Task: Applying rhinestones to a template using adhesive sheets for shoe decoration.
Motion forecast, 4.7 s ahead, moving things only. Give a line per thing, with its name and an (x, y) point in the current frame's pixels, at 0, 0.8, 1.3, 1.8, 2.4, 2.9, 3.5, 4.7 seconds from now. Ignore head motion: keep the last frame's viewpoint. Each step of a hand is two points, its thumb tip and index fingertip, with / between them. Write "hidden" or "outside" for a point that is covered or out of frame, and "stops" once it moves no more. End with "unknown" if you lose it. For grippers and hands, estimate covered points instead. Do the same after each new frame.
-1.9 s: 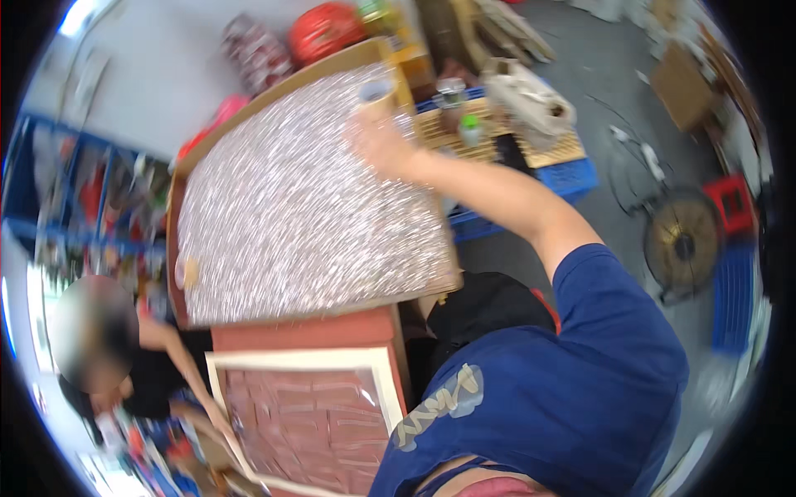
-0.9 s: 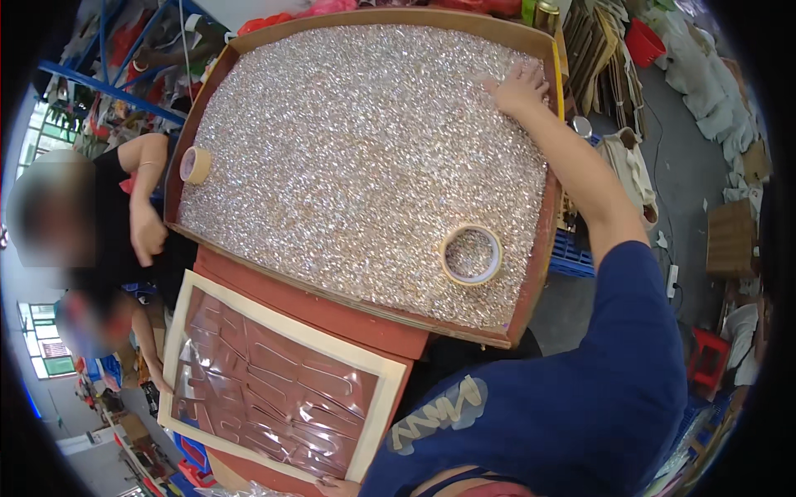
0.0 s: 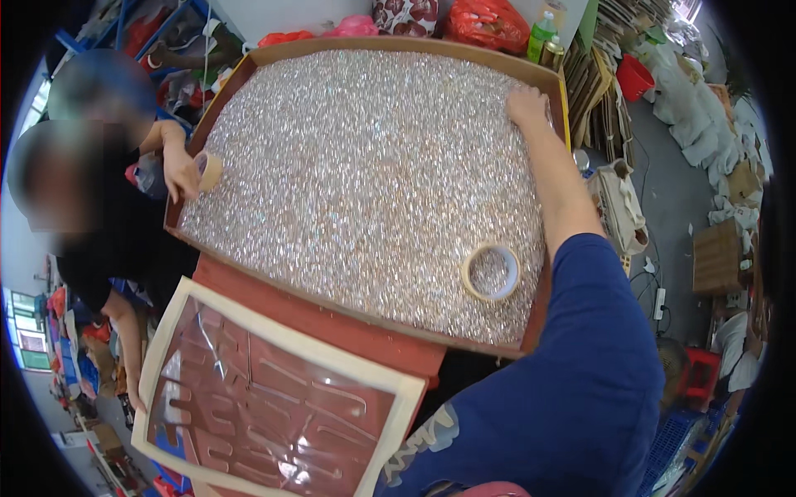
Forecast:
beige masking tape roll: (490, 272) (490, 272) (490, 272) (490, 272) (490, 272) (495, 268) (499, 86) (427, 128)
clear template sheet with cream border: (271, 400) (270, 429) (213, 443) (279, 311) (342, 149) (349, 165) (358, 184) (358, 184)
left hand: (307, 468)/(306, 466) outside outside (351, 479)/(333, 442) (433, 201)/(411, 169) unknown
right hand: (510, 98)/(514, 93) (356, 262)/(344, 237) (346, 174)/(339, 157) (447, 363)/(411, 331) (475, 145)/(471, 144) (497, 294)/(498, 282) (475, 113)/(485, 113) (420, 145)/(437, 135)

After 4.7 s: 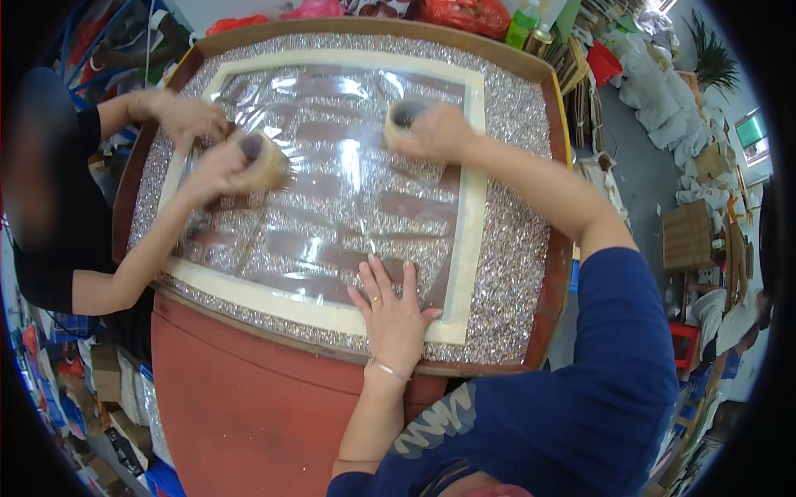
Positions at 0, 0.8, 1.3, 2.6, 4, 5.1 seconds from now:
beige masking tape roll: (408, 125) (348, 79) (303, 105) (350, 84) (259, 211) (276, 236)
left hand: (433, 307)/(407, 263) (444, 315)/(416, 266) (448, 312)/(419, 263) (453, 307)/(425, 260) (438, 290)/(423, 260) unknown
right hand: (399, 145)/(417, 133) (333, 97)/(360, 90) (299, 115)/(324, 105) (340, 96)/(369, 87) (284, 233)/(297, 213) (291, 261)/(308, 238)

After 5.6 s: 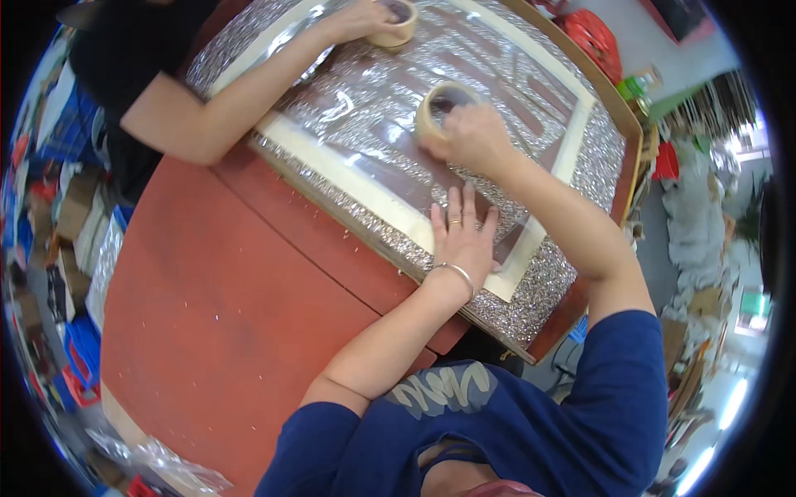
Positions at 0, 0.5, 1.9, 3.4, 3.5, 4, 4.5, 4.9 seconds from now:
beige masking tape roll: (446, 113) (564, 136) (447, 197) (489, 212) (509, 192) (495, 193) (510, 187) (528, 120)
left hand: (497, 261)/(495, 207) (498, 266)/(498, 209) (386, 175)/(390, 146) (429, 207)/(413, 158) (433, 209)/(414, 156) (439, 211)/(419, 155) (434, 215)/(445, 176) (481, 242)/(500, 215)
right hand: (438, 141)/(459, 130) (529, 158)/(547, 162) (424, 238)/(448, 226) (472, 218)/(495, 206) (485, 218)/(508, 208) (477, 224)/(502, 223) (495, 209)/(508, 198) (510, 131)/(531, 141)

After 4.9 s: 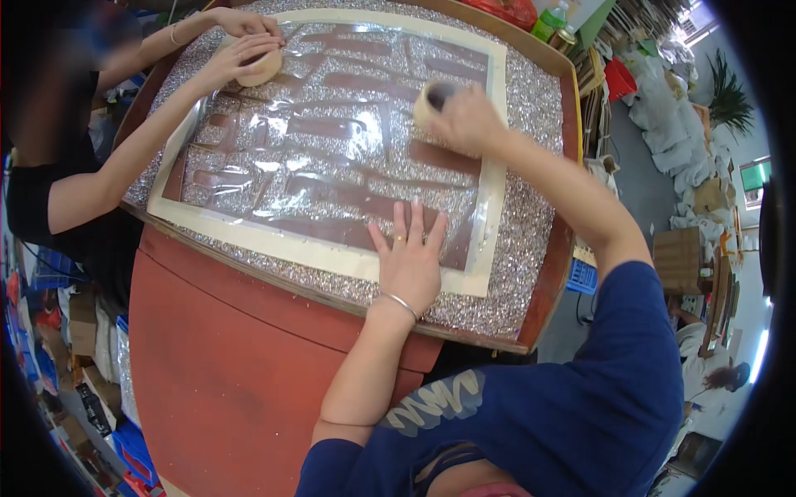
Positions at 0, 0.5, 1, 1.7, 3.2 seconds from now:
beige masking tape roll: (440, 106) (425, 73) (367, 38) (312, 82) (458, 191)
left hand: (430, 253)/(440, 219) (429, 265)/(438, 236) (444, 262)/(450, 233) (450, 260)/(452, 232) (447, 266)/(445, 234)
right hand: (424, 127)/(453, 124) (410, 91)/(436, 88) (349, 46)/(369, 43) (300, 112)/(322, 101) (453, 224)/(477, 209)

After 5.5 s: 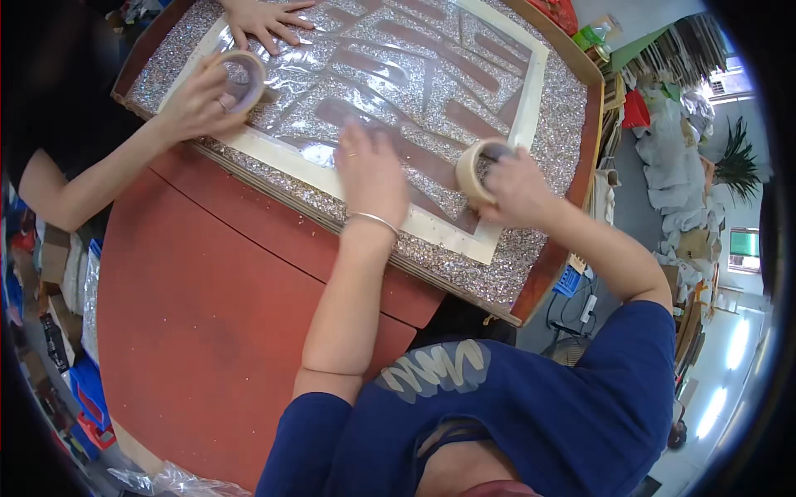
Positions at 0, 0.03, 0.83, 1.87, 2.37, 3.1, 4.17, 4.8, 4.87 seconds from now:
beige masking tape roll: (486, 171) (483, 180) (527, 40) outside (483, 27) (599, 134) stops
clear template sheet with cream border: (386, 99) (386, 99) (386, 99) (386, 99) (386, 99) (390, 70) (383, 74) stops
left hand: (418, 180)/(427, 152) (403, 176)/(407, 146) (401, 171)/(376, 132) (411, 183)/(371, 141) (405, 170)/(373, 129) (447, 195)/(444, 169) (449, 184)/(434, 158) (454, 172)/(451, 159) (453, 172)/(453, 158)
right hand: (481, 201)/(498, 193) (474, 206)/(490, 197) (493, 39)/(510, 48) outside (448, 135)/(469, 137) (538, 64)/(544, 71) (513, 38)/(506, 36) (528, 38)/(533, 13) (530, 36)/(534, 9)

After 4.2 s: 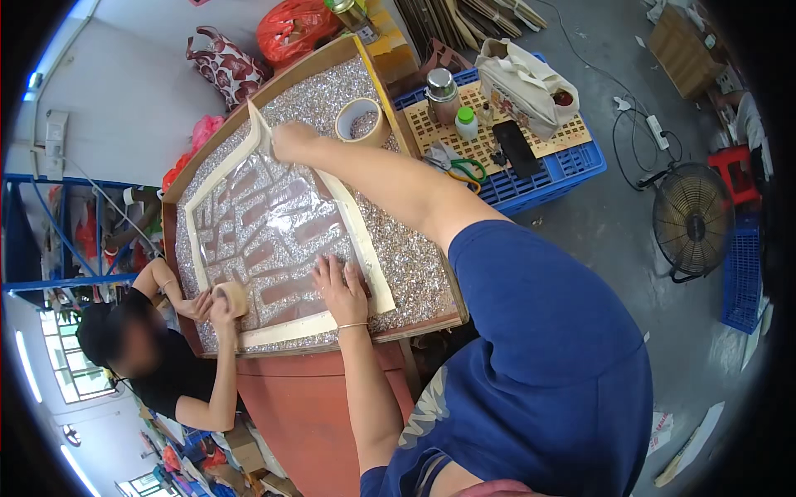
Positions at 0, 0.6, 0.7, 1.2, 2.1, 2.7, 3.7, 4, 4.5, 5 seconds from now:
clear template sheet with cream border: (274, 242) (276, 240) (277, 244) (271, 248) (280, 236) (280, 229) (281, 216) (275, 232) (274, 209) (280, 256)
left hand: (348, 266)/(332, 259) (338, 262)/(330, 257) (339, 261)/(330, 255) (331, 259)/(314, 260) (335, 255)/(323, 254) (340, 253)/(333, 251) (333, 252)/(332, 258) (318, 276)/(312, 273) (395, 443)/(380, 454) (410, 452)/(395, 459)
right hand: (276, 144)/(278, 141) (279, 131)/(259, 115) (274, 132)/(253, 117) (261, 133)/(235, 140) (269, 124)/(249, 121) (280, 115)/(263, 111) (284, 106)/(268, 101) (279, 109)/(261, 105) (278, 100)/(263, 94) (276, 141)/(266, 127)

